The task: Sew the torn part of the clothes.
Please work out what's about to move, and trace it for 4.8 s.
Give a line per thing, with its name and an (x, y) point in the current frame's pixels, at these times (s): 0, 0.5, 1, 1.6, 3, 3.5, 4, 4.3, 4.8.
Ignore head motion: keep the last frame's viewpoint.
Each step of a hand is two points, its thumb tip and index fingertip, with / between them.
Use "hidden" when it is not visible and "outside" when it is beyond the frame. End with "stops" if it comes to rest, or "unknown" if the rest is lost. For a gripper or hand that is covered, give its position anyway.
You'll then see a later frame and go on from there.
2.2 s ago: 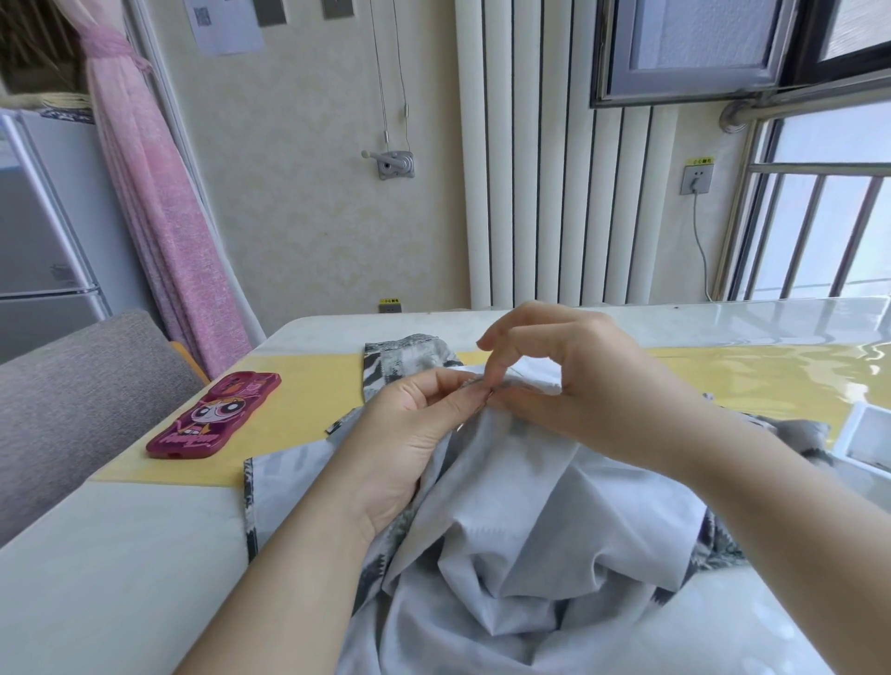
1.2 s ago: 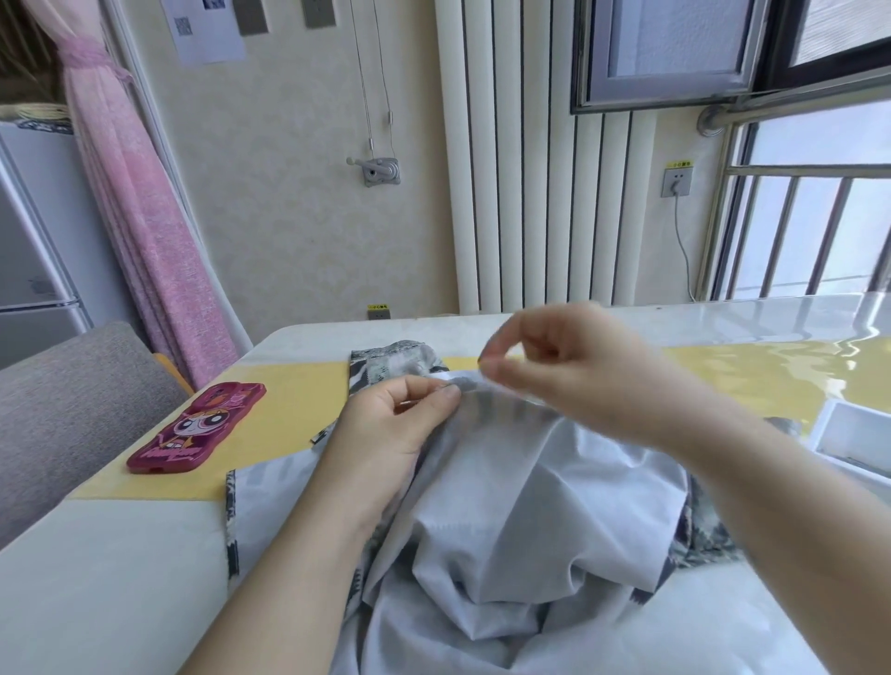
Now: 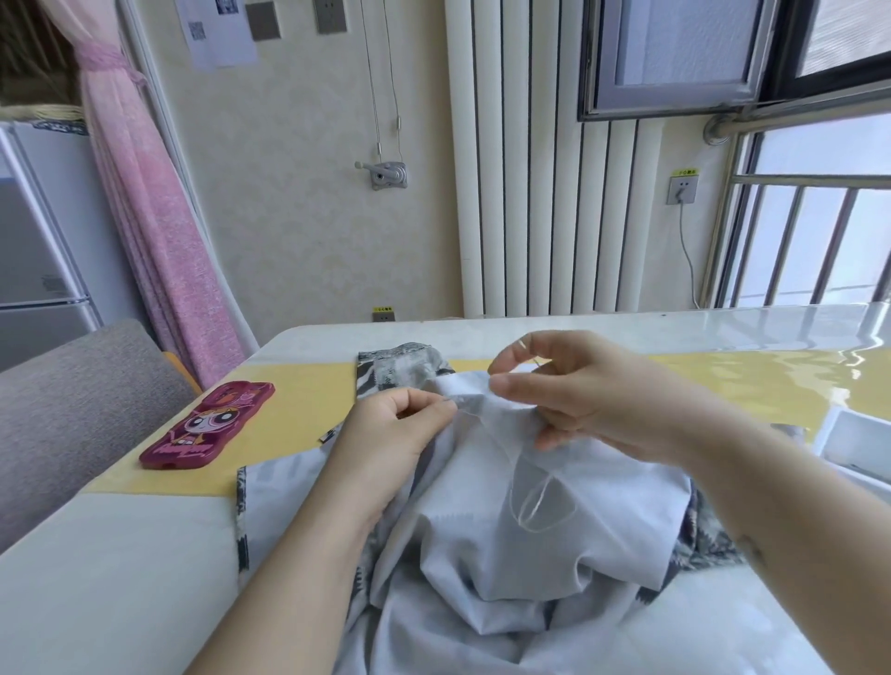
sewing needle with white thread: (525, 345) hidden hidden (563, 370) (552, 371) (518, 377) (526, 370) (525, 377) (515, 361)
left hand: (459, 401)/(459, 412) (461, 395)/(467, 400) (463, 389)/(464, 390) (475, 401)/(469, 406) (470, 413)/(475, 423) (470, 415)/(484, 414) (458, 407)/(476, 408) (452, 400)/(459, 404) (380, 426)/(391, 430)
right hand: (483, 386)/(496, 390) (460, 381)/(479, 402) (488, 324)/(503, 359) (523, 402)/(567, 404) (529, 393)/(556, 396) (483, 410)/(508, 412) (496, 415)/(522, 408) (498, 394)/(524, 395) (495, 375)/(503, 383)

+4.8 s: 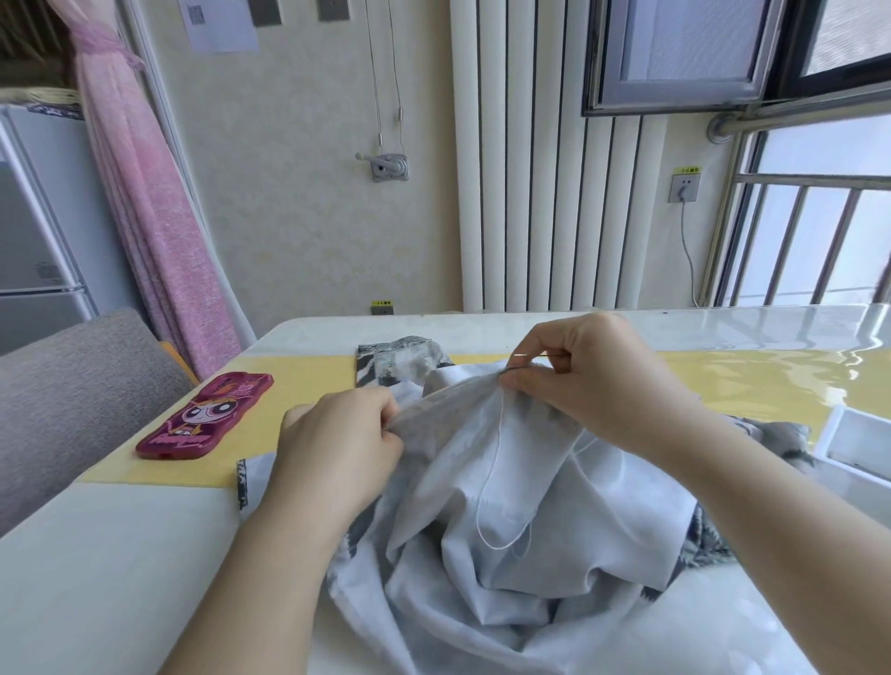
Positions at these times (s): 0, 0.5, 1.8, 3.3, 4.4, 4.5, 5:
sewing needle with white thread: (521, 355) (515, 362) (531, 324) (492, 400) (466, 408) (469, 412) (459, 374)
left hand: (382, 419)/(393, 423) (511, 391)/(493, 317) (478, 384)/(482, 387) (469, 384)/(470, 396) (455, 367)/(464, 376) stops
right hand: (500, 369)/(509, 376) (491, 374)/(500, 380) (524, 330)/(519, 344) (519, 401)/(504, 440) (469, 431)/(450, 404) (464, 434)/(449, 418) (524, 344)/(498, 345)

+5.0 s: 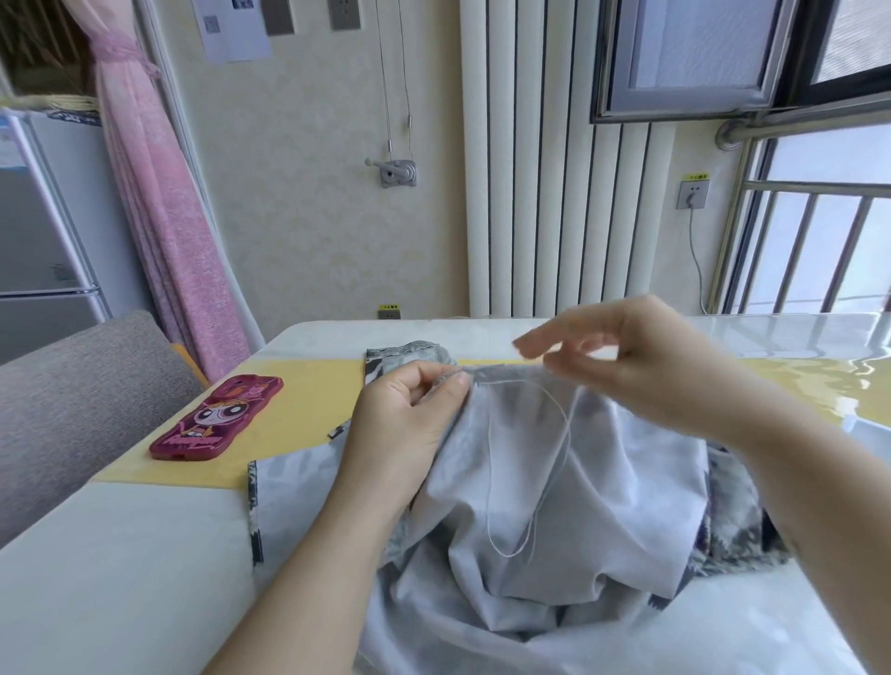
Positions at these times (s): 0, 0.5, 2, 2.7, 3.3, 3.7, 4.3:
sewing needle with white thread: (471, 380) (529, 357) (512, 313) (555, 295) (577, 312) (621, 311) (624, 307)
left hand: (466, 371)/(472, 379) (511, 389)/(526, 393) (494, 383)/(513, 381) (490, 382)/(503, 388) (474, 372)/(486, 376) (440, 356)/(463, 334) (501, 432)/(493, 435)
right hand: (535, 352)/(510, 352) (517, 371)/(504, 394) (540, 381)/(493, 368) (546, 284)/(545, 298) (564, 318)/(552, 306) (622, 298)/(612, 279) (625, 326)/(598, 337)

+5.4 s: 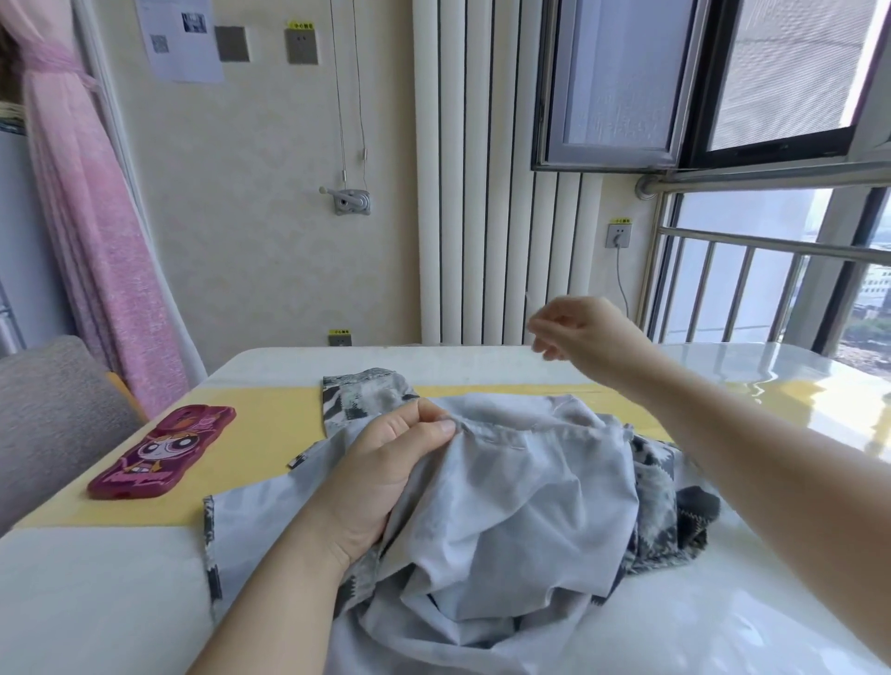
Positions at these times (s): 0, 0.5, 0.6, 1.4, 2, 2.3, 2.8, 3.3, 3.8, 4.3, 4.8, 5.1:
sewing needle with white thread: (532, 323) (456, 345) (472, 343) (476, 431) (486, 436) (515, 396) (466, 348) (495, 373) (471, 355) (470, 360) (479, 357) (474, 362)
left hand: (458, 431)/(454, 434) (462, 414)/(456, 421) (466, 421)/(462, 433) (479, 444)/(479, 451) (471, 437)/(475, 452) (466, 431)/(470, 446) (458, 419)/(466, 441) (497, 457)/(486, 444) (478, 433)/(487, 435) (473, 424)/(479, 433) (497, 432)/(486, 443) (481, 428)/(479, 448)
right hand: (533, 323)/(527, 336) (472, 363)/(472, 372) (488, 358)/(485, 365) (495, 421)/(485, 431) (515, 426)/(494, 445) (516, 387)/(507, 400) (481, 364)/(484, 375) (508, 376)/(505, 373) (483, 368)/(489, 386) (478, 371)/(486, 388) (490, 369)/(500, 383) (486, 374)/(495, 387)

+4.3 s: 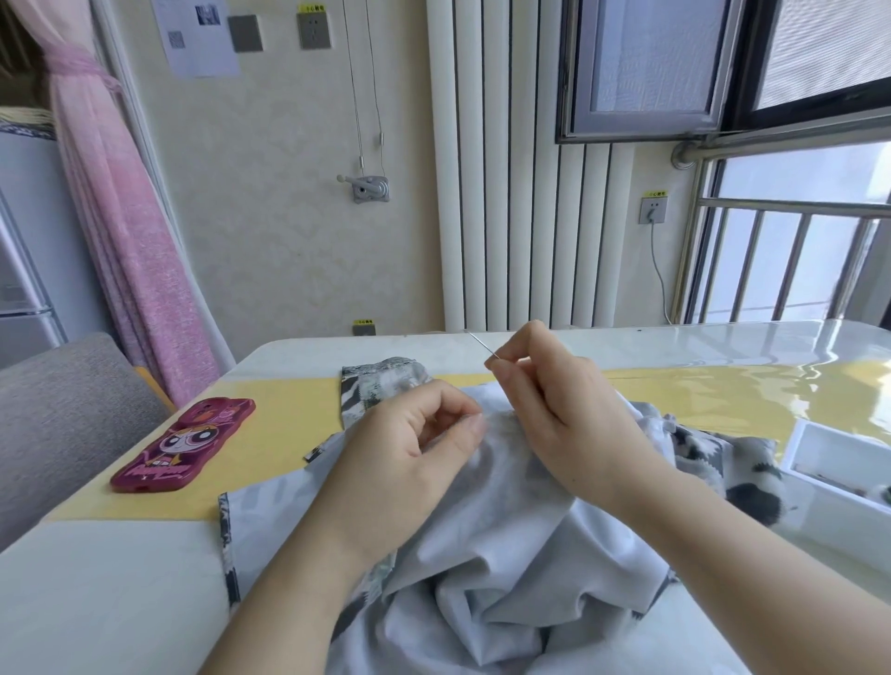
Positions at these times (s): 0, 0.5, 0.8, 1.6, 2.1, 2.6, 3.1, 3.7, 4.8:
grey patterned garment: (494, 536) (493, 537) (493, 540) (495, 541) (495, 542) (495, 544) (494, 542) (489, 549) (480, 554)
sewing needle with white thread: (483, 345) (493, 341) (488, 348) (500, 417) (503, 420) (502, 424) (493, 419) (465, 394) (634, 256)
left hand: (487, 417)/(494, 427) (514, 427)/(502, 438) (495, 422)/(494, 444) (495, 429)/(507, 439) (496, 429)/(504, 440) (494, 437)/(500, 445) (494, 429)/(506, 442) (471, 406)/(485, 422) (469, 414)/(483, 428)
right hand: (492, 358)/(502, 376) (506, 355)/(518, 371) (501, 361)/(511, 375) (522, 409)/(502, 422) (527, 417)/(510, 434) (527, 417)/(501, 436) (502, 410)/(477, 410) (462, 388)/(470, 397) (500, 271)/(517, 302)

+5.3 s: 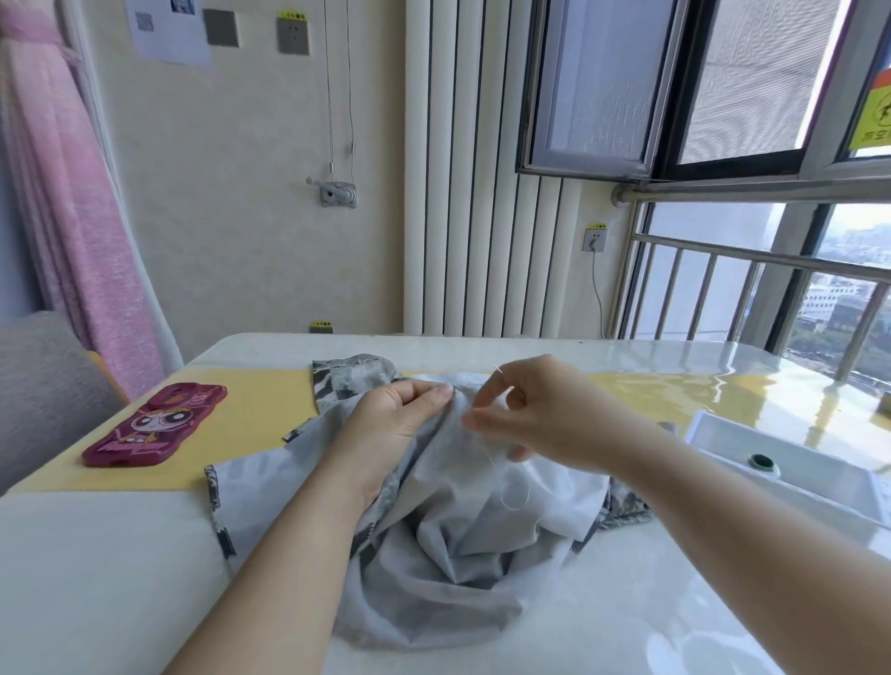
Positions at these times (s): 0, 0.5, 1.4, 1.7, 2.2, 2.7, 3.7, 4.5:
grey patterned garment: (452, 508) (449, 506) (451, 490) (452, 497) (452, 499) (450, 504) (449, 500) (449, 496)
sewing needle with white thread: (500, 373) (551, 309) (527, 352) (519, 357) (524, 333) (463, 344) (483, 360) (480, 330)
left hand: (451, 387)/(461, 396) (451, 383)/(462, 392) (420, 362)/(434, 369) (429, 381)/(438, 390) (445, 406)/(447, 417) (457, 399)/(463, 411) (470, 408)/(458, 400) (431, 397)/(464, 408)
right hand: (460, 411)/(476, 418) (472, 330)/(491, 348) (460, 354)/(521, 373) (479, 378)/(542, 370) (505, 338)/(525, 353) (475, 355)/(448, 377) (486, 347)/(462, 364) (487, 338)/(463, 357)

